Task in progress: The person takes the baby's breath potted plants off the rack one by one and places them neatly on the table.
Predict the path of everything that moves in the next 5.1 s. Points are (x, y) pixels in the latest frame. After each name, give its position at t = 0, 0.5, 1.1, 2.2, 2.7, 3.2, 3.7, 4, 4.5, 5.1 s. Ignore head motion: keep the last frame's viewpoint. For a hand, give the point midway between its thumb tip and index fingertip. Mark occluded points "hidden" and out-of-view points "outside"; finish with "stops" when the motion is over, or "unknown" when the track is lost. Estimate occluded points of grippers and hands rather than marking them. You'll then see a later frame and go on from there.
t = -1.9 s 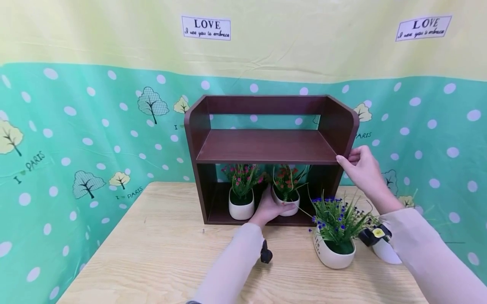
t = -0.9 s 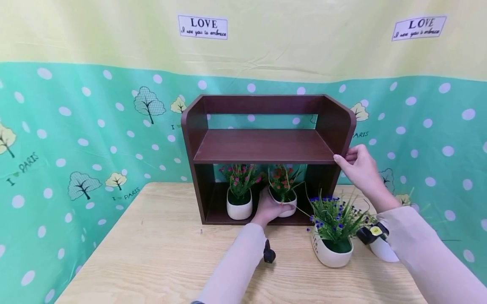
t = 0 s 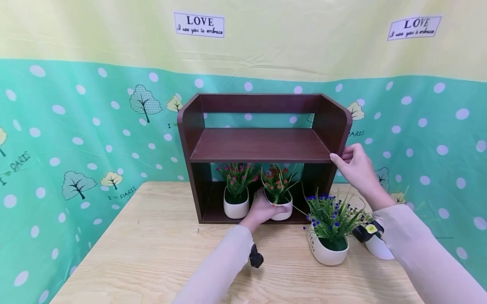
orange baby's breath in white pot: (279, 195) (280, 201) (281, 210) (278, 227) stops
left hand: (282, 198) (283, 204) (282, 215) (275, 231) (273, 233) (265, 229) (253, 221) (242, 214) (226, 205) (226, 200)

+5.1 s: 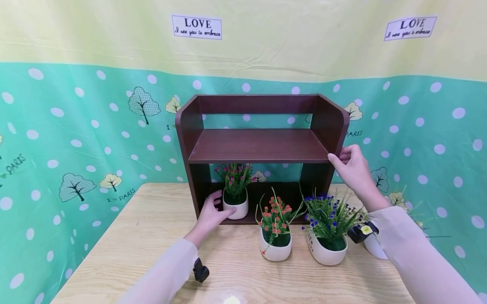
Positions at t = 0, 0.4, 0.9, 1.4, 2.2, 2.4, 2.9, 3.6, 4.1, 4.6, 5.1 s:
pink baby's breath in white pot: (236, 192) (235, 193) (236, 193) (236, 193) (236, 192) (235, 192) (234, 194) (231, 200) (229, 207) (226, 215) (224, 221)
left hand: (225, 201) (228, 199) (232, 197) (233, 197) (232, 197) (232, 197) (229, 199) (227, 206) (224, 212) (221, 221) (219, 229)

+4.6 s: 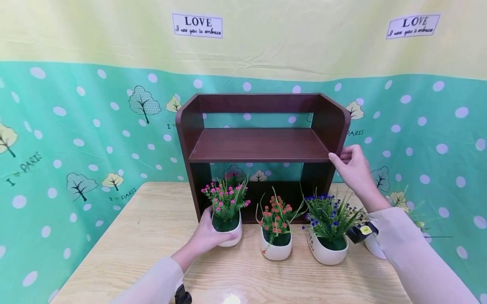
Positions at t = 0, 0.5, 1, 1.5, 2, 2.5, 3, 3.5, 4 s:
pink baby's breath in white pot: (226, 215) (224, 221) (223, 225) stops
left hand: (222, 220) (220, 228) (218, 233) (218, 235) (217, 234) (215, 229) (215, 218) (217, 203) unknown

